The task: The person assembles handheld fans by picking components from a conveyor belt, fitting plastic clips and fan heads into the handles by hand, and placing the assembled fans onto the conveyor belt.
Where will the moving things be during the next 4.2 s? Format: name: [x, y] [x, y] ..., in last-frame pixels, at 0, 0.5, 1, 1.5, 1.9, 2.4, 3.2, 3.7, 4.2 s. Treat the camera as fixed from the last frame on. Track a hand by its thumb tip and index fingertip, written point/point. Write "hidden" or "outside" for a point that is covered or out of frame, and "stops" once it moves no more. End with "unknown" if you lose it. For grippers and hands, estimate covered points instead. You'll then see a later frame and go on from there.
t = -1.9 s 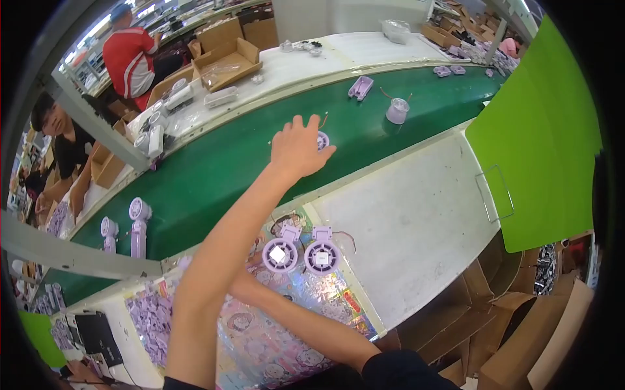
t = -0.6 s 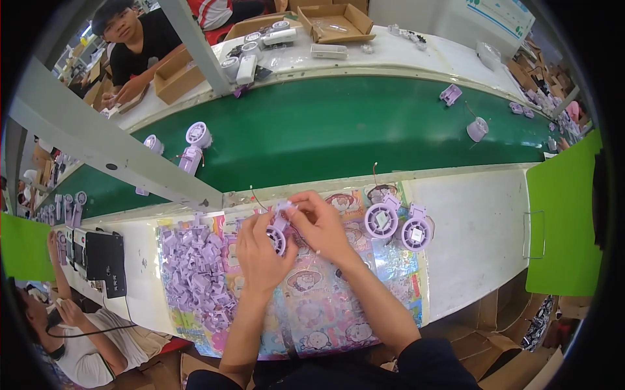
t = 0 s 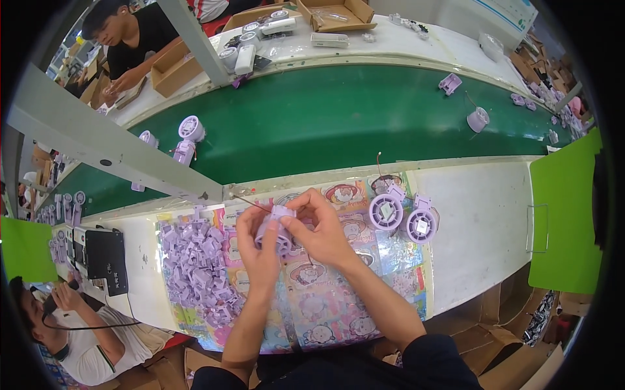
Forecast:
purple round fan head with wires: [274, 237] [271, 245] [284, 232] [340, 211] [343, 219] [351, 200] [346, 196] [348, 200] [344, 201]
left hand: [277, 227]/[264, 211] [260, 223]/[260, 226] [273, 219]/[269, 212] [340, 182]/[334, 185] [357, 185]/[343, 191] [361, 187]/[352, 183] [359, 189]/[350, 186] [361, 190]/[353, 191] [358, 186]/[349, 189]
right hand: [281, 219]/[288, 207] [271, 223]/[268, 206] [274, 212]/[271, 203] [265, 233]/[265, 215] [270, 235]/[268, 215] [274, 239]/[260, 214] [267, 247]/[257, 215] stops

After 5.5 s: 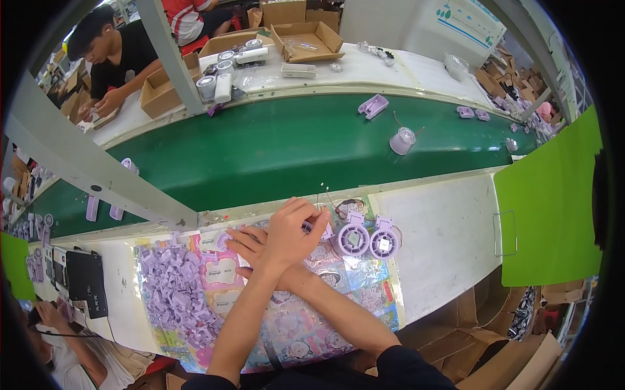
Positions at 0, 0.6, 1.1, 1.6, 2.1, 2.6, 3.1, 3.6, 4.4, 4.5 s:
purple round fan head with wires: [312, 228] [306, 238] [306, 238] [306, 238] [305, 237] [304, 237] [305, 236] [304, 237] [308, 240] [308, 240]
left hand: [323, 215]/[314, 221] [318, 216]/[315, 214] [314, 214]/[314, 213] [320, 212]/[316, 212] [314, 227]/[316, 213] [304, 242]/[320, 214] [300, 242]/[320, 216] [305, 236]/[318, 216] [308, 218]/[305, 232] [308, 217]/[307, 231]

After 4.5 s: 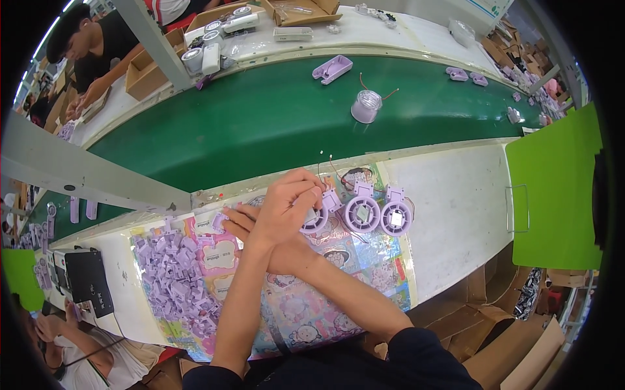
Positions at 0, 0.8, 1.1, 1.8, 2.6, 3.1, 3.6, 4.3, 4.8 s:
purple round fan head with wires: [313, 216] [313, 216] [313, 216] [313, 216] [313, 216] [313, 216] [313, 216] [318, 301] [372, 295]
purple fan handle shell: [333, 69] [333, 69] [333, 69] [333, 69] [333, 69] [299, 71] [291, 90] [242, 334] [289, 326]
left hand: [315, 189]/[314, 205] [318, 193]/[317, 201] [317, 194]/[317, 207] [320, 198]/[316, 201] [325, 195]/[316, 200] [285, 88]/[272, 58] [279, 107]/[266, 79] [268, 316]/[245, 305] [287, 307]/[293, 283]
right hand: [240, 254]/[226, 221] [240, 253]/[225, 221] [241, 253]/[226, 220] [240, 254]/[226, 221] [240, 251]/[225, 219] [237, 250]/[229, 223] [249, 251]/[237, 233] [313, 291]/[310, 288] [364, 303]/[369, 279]

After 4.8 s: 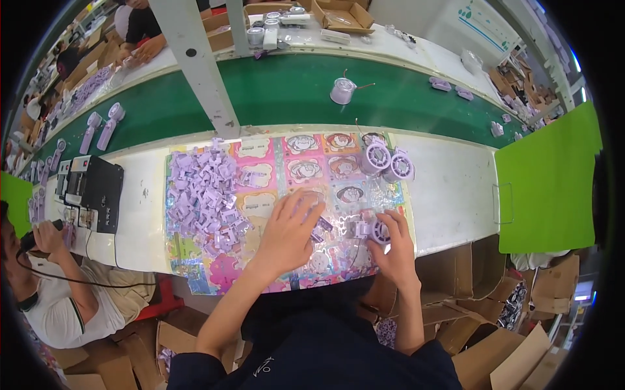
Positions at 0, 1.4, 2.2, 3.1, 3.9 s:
purple round fan head with wires: [381, 230] [306, 84] [268, 74] stops
purple fan handle shell: [318, 226] [287, 106] [258, 100] stops
purple round fan head with wires: [343, 92] [343, 92] [343, 92] [281, 260] [271, 247]
left hand: [305, 236]/[318, 207] [293, 103]/[283, 100] [329, 77]/[324, 60] [300, 255]/[290, 239] [277, 240]/[272, 231]
right hand: [372, 243]/[379, 216] [347, 203]/[359, 187] [349, 205]/[357, 194] [340, 196]/[341, 184] [296, 218]/[294, 197]

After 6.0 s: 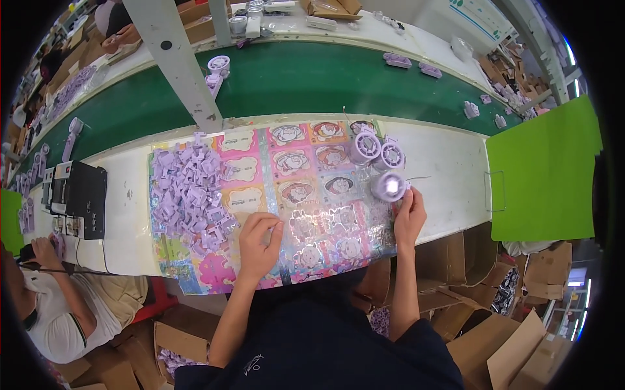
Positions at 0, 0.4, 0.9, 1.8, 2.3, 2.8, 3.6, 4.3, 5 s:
left hand: [280, 225]/[278, 223] [280, 225]/[278, 224] [278, 226]/[276, 225] [203, 138]/[189, 111] [253, 190]/[255, 167] [271, 211]/[272, 192] [266, 215]/[266, 197] [281, 216]/[269, 214] [270, 215]/[266, 209]

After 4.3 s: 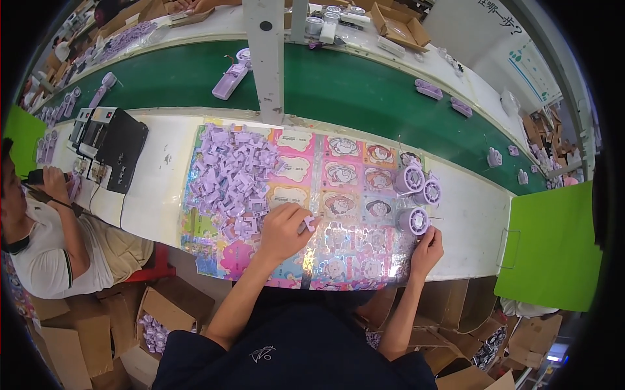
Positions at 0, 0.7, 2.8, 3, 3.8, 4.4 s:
left hand: [318, 222]/[308, 217] [308, 218]/[305, 211] stops

